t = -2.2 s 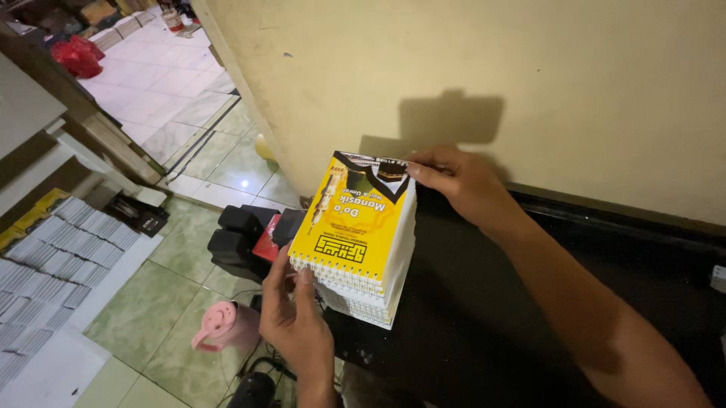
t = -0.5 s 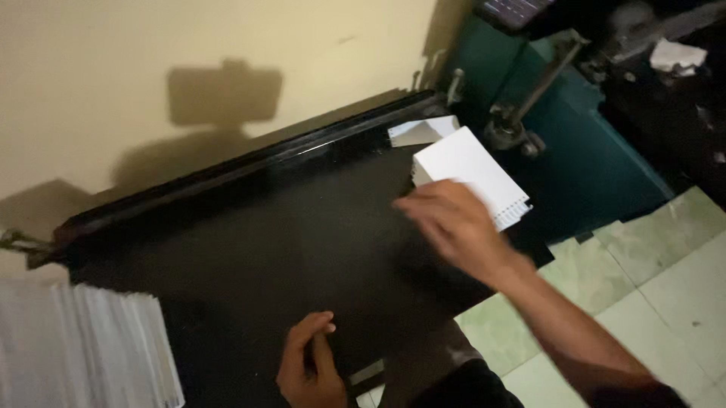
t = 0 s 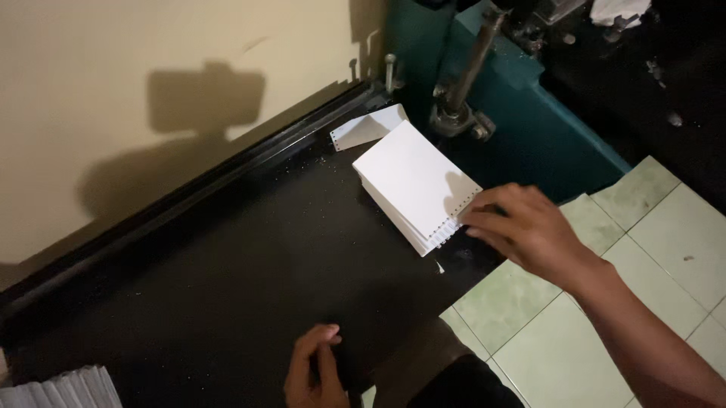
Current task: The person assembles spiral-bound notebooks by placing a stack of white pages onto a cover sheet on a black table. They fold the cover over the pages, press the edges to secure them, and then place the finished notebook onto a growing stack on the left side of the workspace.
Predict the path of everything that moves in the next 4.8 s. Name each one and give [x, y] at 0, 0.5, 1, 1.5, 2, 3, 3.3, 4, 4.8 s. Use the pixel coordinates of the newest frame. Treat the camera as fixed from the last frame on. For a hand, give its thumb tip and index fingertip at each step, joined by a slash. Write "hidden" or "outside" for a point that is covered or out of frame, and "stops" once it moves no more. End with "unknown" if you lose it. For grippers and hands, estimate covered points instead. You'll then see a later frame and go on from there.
spiral notebook with white pages and yellow cover: [416, 181] [444, 160] [280, 394] outside [252, 405] [286, 313] [292, 311] [283, 318] [270, 274]
left hand: [322, 341]/[335, 331] [291, 366]/[304, 347] outside/[257, 383] [283, 404]/[260, 391] [255, 407]/[254, 387] [300, 367]/[250, 345] [318, 366]/[263, 339] [293, 310]/[254, 282] [292, 325]/[244, 294]
right hand: [475, 231]/[461, 216] [483, 187]/[488, 185] [356, 366]/[335, 354] [300, 398]/[278, 379] [309, 373]/[278, 352] [343, 306]/[334, 267] [347, 348]/[333, 282] [294, 288]/[271, 260] [330, 297]/[313, 252]

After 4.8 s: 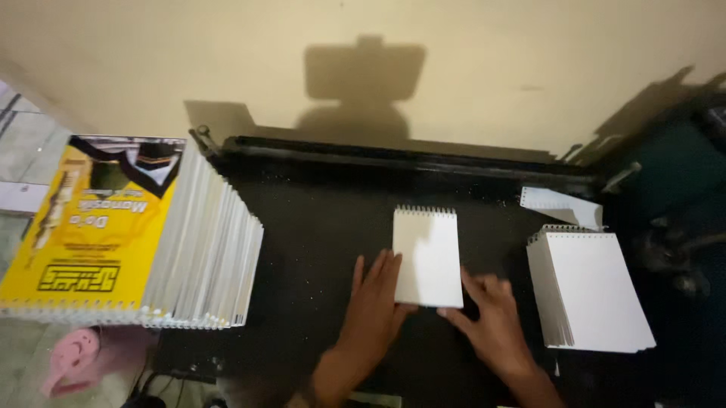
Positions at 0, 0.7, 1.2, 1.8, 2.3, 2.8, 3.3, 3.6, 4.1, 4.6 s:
spiral notebook with white pages and yellow cover: [428, 257] [426, 213] [427, 216] [428, 216] [427, 216] [429, 217] [426, 237] [432, 238] [453, 272] [443, 247]
left hand: [411, 308]/[399, 257] [415, 253]/[393, 208] [420, 252]/[397, 206] [420, 254]/[397, 209] [417, 254]/[396, 212] [418, 255]/[396, 211] [399, 238]/[377, 214] [412, 248]/[390, 216] [420, 278]/[421, 261] [446, 301]/[435, 246]
right hand: [444, 312]/[457, 268] [440, 256]/[460, 224] [440, 260]/[458, 224] [440, 261]/[456, 226] [440, 261]/[455, 228] [442, 261]/[456, 226] [456, 249]/[459, 243] [457, 251]/[468, 227] [467, 278]/[471, 261] [461, 269]/[454, 250]

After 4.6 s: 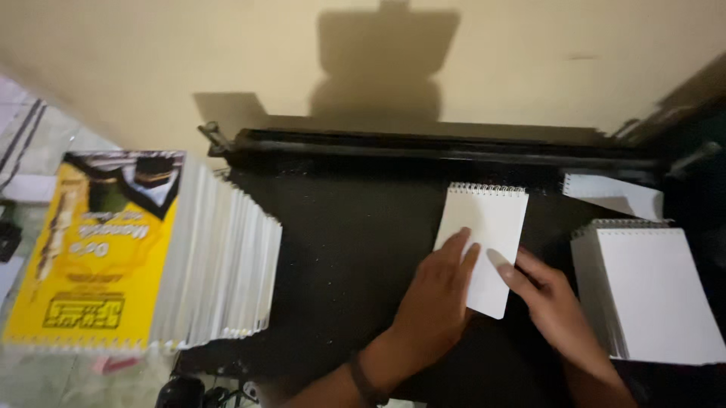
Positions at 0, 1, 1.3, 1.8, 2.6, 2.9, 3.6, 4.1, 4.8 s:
spiral notebook with white pages and yellow cover: [481, 247] [453, 235] [450, 248] [458, 251] [466, 252] [466, 251] [391, 372] [343, 290] [152, 199]
left hand: [485, 310]/[473, 250] [415, 255]/[411, 228] [408, 263]/[406, 235] [432, 265]/[416, 229] [429, 265]/[430, 242] [429, 263]/[428, 244] [377, 355]/[387, 317] outside outside
right hand: [501, 271]/[492, 247] [562, 267]/[559, 239] [511, 267]/[518, 235] [521, 271]/[521, 245] [510, 263]/[508, 240] [523, 255]/[525, 241] [485, 305]/[463, 256] [363, 223]/[343, 189] [136, 139]/[145, 126]

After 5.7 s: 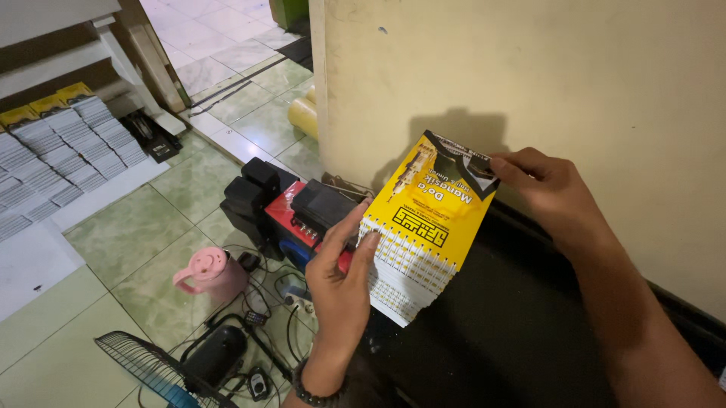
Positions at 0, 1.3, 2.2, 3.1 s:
left hand: [375, 236]/[363, 206] [363, 271]/[340, 242] outside outside
right hand: [494, 164]/[483, 166] [535, 192]/[520, 177] outside outside

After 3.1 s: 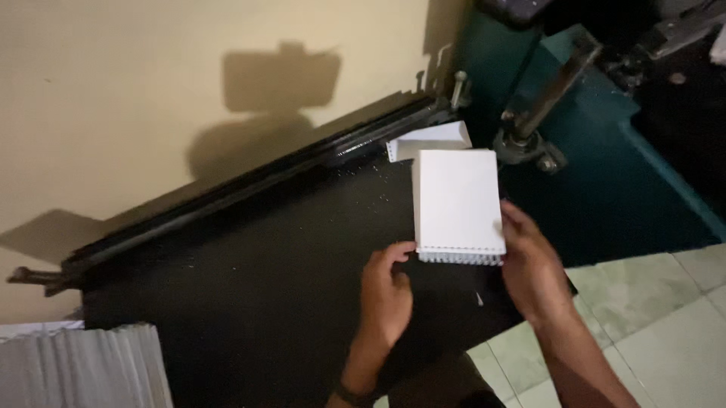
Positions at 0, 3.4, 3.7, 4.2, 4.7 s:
stack of white spiral notebooks: [458, 205] [465, 226] stops
stack of white spiral notebooks: hidden outside outside [503, 271] [484, 208]
left hand: [395, 276]/[411, 243] [475, 333]/[542, 356] outside/[484, 406] [461, 303]/[470, 268] [462, 211]/[421, 204]
right hand: [508, 228]/[500, 202] outside outside [658, 305]/[563, 220] [528, 204]/[503, 181]

